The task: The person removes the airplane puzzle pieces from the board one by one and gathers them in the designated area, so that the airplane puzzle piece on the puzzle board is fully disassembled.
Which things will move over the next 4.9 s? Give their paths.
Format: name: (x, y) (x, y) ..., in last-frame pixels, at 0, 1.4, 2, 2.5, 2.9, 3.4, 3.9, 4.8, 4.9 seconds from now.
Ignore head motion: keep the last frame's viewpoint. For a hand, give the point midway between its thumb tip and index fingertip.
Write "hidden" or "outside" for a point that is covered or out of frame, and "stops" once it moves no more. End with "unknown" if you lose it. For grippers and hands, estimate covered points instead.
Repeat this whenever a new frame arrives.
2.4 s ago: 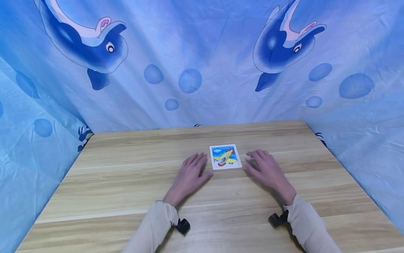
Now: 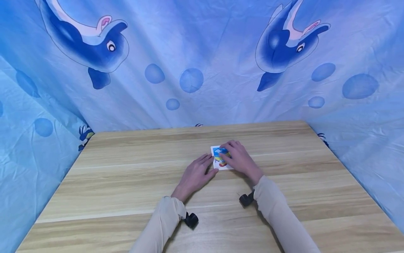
blue puzzle piece with white cloud: (217, 151) (218, 151) (217, 151) (217, 151) (217, 150) (217, 149) (217, 149) (244, 148) (247, 149)
right hand: (217, 153) (212, 151) (213, 149) (213, 148) (214, 149) (214, 149) (214, 149) (242, 148) (245, 148)

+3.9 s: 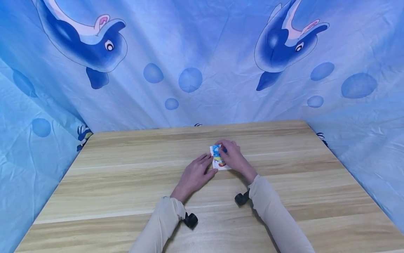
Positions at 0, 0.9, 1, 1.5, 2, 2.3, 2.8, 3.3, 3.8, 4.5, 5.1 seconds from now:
blue puzzle piece with white cloud: (217, 149) (243, 148) (247, 149) (254, 150) stops
right hand: (214, 149) (241, 147) (244, 148) (251, 150) (252, 150) (251, 149) (251, 149) (251, 149) (245, 147) (226, 149) (220, 149)

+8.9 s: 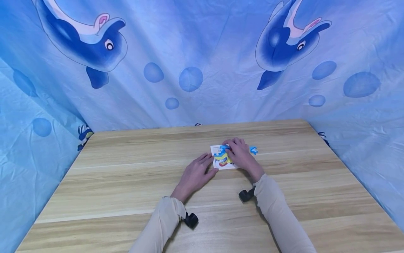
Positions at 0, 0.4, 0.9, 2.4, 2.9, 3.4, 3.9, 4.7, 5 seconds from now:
blue sky puzzle piece: (224, 148) (224, 148) (224, 148) (259, 147) (265, 148) stops
right hand: (221, 148) (221, 148) (221, 146) (258, 146) (265, 146) stops

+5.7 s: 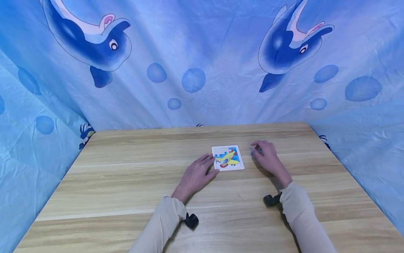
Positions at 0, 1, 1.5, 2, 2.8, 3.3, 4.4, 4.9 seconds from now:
puzzle piece with red and yellow airplane tail: (233, 150) (232, 151) (232, 151) (232, 150) (232, 149) (237, 148) (262, 149) (272, 150)
right hand: (250, 148) (233, 149) (232, 150) (233, 148) (231, 147) (238, 146) (263, 147) (273, 147)

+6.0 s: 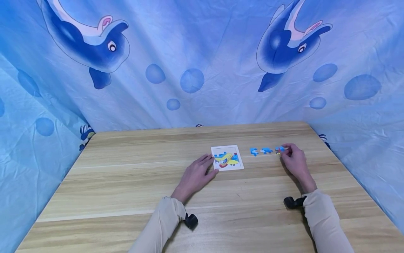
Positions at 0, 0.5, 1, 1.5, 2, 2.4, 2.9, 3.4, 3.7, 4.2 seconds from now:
right hand: (280, 149) (280, 149) (279, 149) (273, 147) (258, 148) (246, 148) (233, 149) (222, 152) (220, 153) (218, 156)

